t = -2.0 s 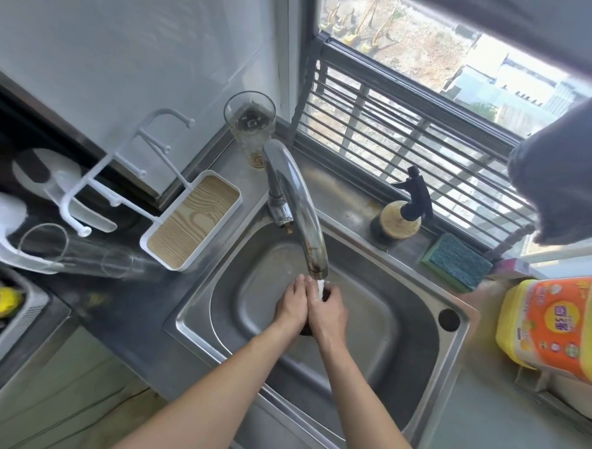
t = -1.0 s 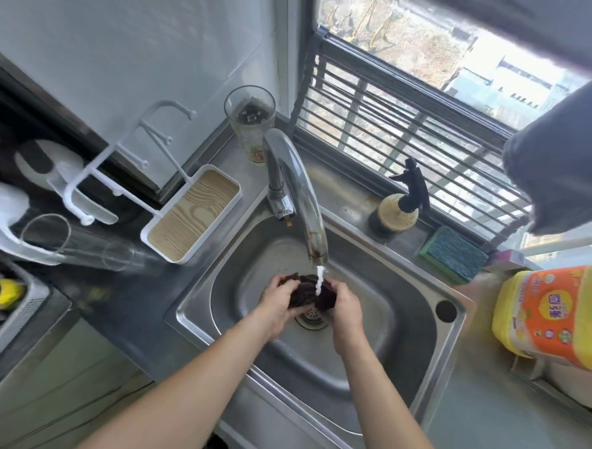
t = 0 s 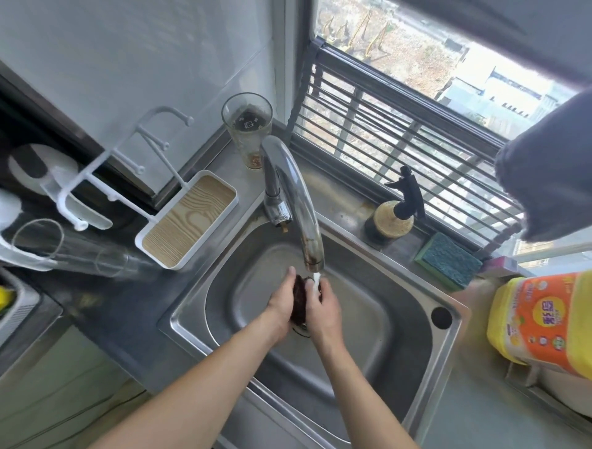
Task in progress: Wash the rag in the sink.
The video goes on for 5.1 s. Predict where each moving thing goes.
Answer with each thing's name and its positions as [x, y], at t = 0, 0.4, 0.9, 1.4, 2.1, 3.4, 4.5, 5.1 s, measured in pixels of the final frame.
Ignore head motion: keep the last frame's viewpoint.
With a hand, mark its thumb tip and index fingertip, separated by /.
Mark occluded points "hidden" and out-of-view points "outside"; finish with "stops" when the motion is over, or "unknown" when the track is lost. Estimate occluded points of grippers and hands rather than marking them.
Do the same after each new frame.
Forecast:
dark brown rag: [301, 300] [305, 308] [309, 312] [301, 312] [295, 297] [305, 310] [309, 306] [306, 318]
left hand: [294, 274]/[313, 286] [304, 281]/[315, 289] [304, 293]/[306, 296] [300, 283]/[315, 299] [305, 284]/[305, 288] [304, 287]/[309, 302] [302, 287]/[307, 292] [315, 284]/[322, 299]
right hand: [307, 281]/[304, 286] [309, 278]/[308, 296] [336, 277]/[322, 288] [298, 283]/[302, 285] [307, 290]/[310, 286] [318, 285]/[308, 301] [328, 292]/[315, 287] [322, 281]/[312, 299]

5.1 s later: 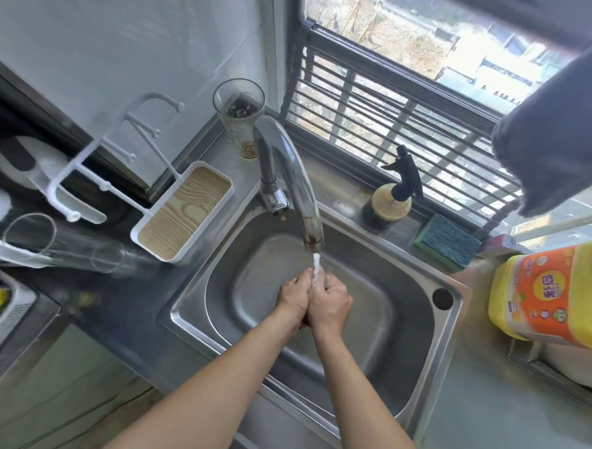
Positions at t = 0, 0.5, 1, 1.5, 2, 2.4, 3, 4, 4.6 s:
left hand: [315, 271]/[322, 286] [296, 278]/[313, 291] [294, 288]/[303, 269] [304, 269]/[314, 280] [299, 272]/[313, 288] [303, 278]/[321, 292] [309, 283]/[316, 293] [296, 263]/[307, 281] [305, 278]/[313, 289]
right hand: [322, 268]/[313, 286] [312, 281]/[318, 277] [309, 282]/[314, 281] [309, 267]/[316, 291] [314, 275]/[314, 296] [315, 281]/[325, 274] [337, 272]/[320, 282] [332, 284]/[337, 276] [329, 282]/[333, 266]

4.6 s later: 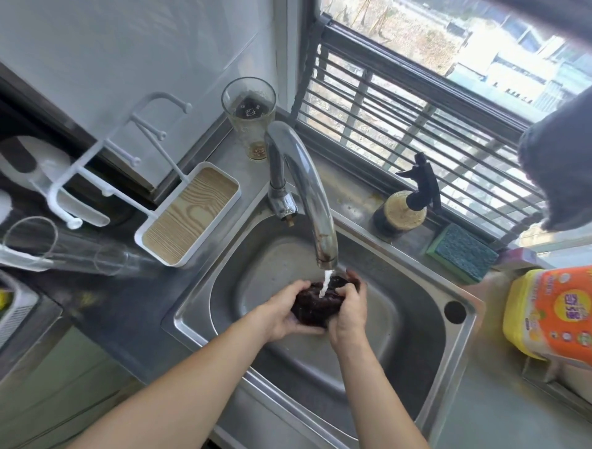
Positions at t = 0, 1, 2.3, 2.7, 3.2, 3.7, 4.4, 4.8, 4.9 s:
left hand: [311, 285]/[319, 296] [315, 276]/[324, 293] [317, 274]/[326, 288] [296, 284]/[296, 280] [319, 285]/[318, 297] [298, 265]/[309, 282] [309, 280]/[319, 283] [308, 277]/[319, 290] [312, 282]/[313, 288]
right hand: [337, 290]/[341, 273] [330, 277]/[319, 295] [327, 277]/[318, 296] [351, 278]/[344, 288] [322, 278]/[326, 283] [310, 277]/[312, 278] [342, 282]/[332, 295] [334, 282]/[320, 285] [330, 285]/[332, 277]

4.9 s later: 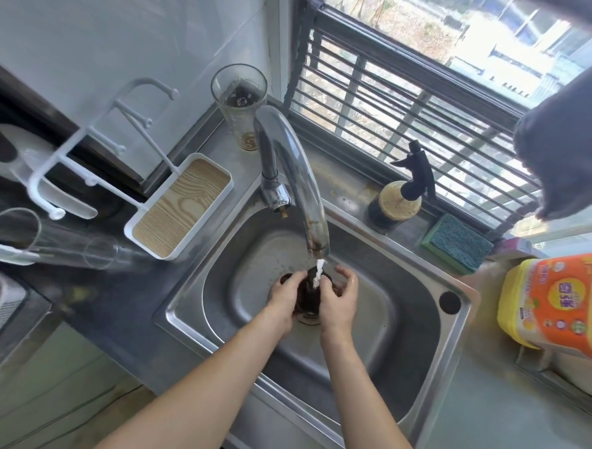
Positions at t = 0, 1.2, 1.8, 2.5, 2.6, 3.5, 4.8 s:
dark brown rag: [309, 293] [301, 300] [304, 302] [312, 295] [308, 294] [328, 293] [312, 299]
left hand: [307, 275]/[307, 280] [304, 284]/[302, 288] [302, 261]/[313, 280] [280, 274]/[293, 282] [279, 271]/[297, 286] [324, 280]/[317, 277] [303, 270]/[312, 282]
right hand: [324, 278]/[327, 269] [315, 273]/[325, 276] [304, 268]/[316, 291] [334, 273]/[341, 278] [326, 277]/[328, 273] [338, 280]/[331, 283] [327, 274]/[320, 286]

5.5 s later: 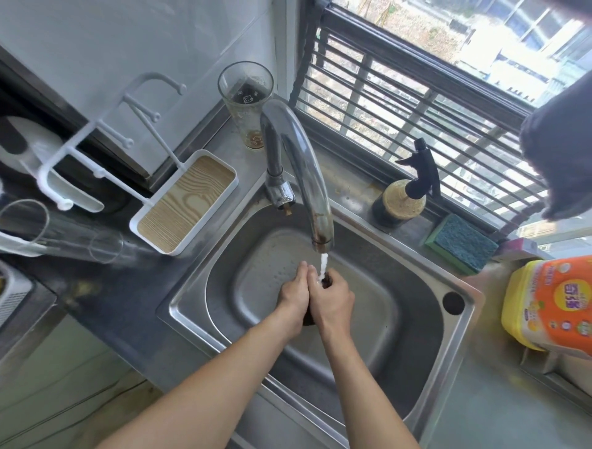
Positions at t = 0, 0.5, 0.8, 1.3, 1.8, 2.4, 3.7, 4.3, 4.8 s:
dark brown rag: [311, 300] [313, 297] [309, 294] [309, 298] [311, 291] [308, 303] [297, 291] [306, 298] [303, 290]
left hand: [310, 266]/[324, 285] [299, 267]/[307, 277] [303, 271]/[311, 282] [316, 270]/[322, 285] [298, 259]/[308, 276] [304, 265]/[318, 286] [295, 267]/[306, 278] [301, 270]/[308, 288] [288, 256]/[311, 275]
right hand: [313, 266]/[321, 290] [338, 271]/[327, 283] [323, 283]/[317, 282] [322, 269]/[323, 297] [336, 273]/[332, 278] [313, 269]/[319, 293] [306, 270]/[308, 275] [317, 273]/[314, 284] [315, 275]/[315, 281]

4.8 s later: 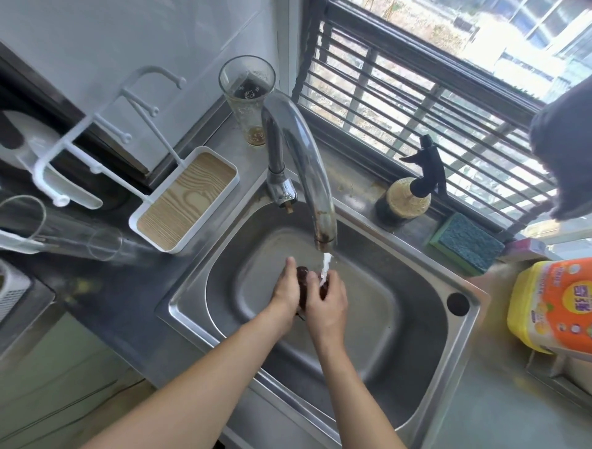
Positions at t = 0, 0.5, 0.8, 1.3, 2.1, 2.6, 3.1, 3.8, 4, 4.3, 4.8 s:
dark brown rag: [304, 289] [317, 299] [306, 292] [305, 297] [313, 304] [305, 293] [299, 294] [312, 289] [325, 299] [304, 303] [312, 299]
left hand: [290, 255]/[312, 274] [319, 273]/[318, 290] [309, 292]/[305, 282] [296, 266]/[310, 278] [316, 283]/[324, 294] [309, 272]/[316, 286] [309, 266]/[310, 280] [296, 259]/[300, 270] [318, 278]/[330, 291] [308, 269]/[317, 282] [316, 264]/[324, 281]
right hand: [316, 274]/[316, 280] [343, 269]/[337, 275] [324, 275]/[322, 281] [316, 279]/[311, 286] [331, 259]/[334, 270] [320, 267]/[311, 281] [315, 280]/[304, 288] [323, 267]/[321, 284] [342, 267]/[338, 279] [313, 271]/[313, 290] [330, 263]/[325, 278]

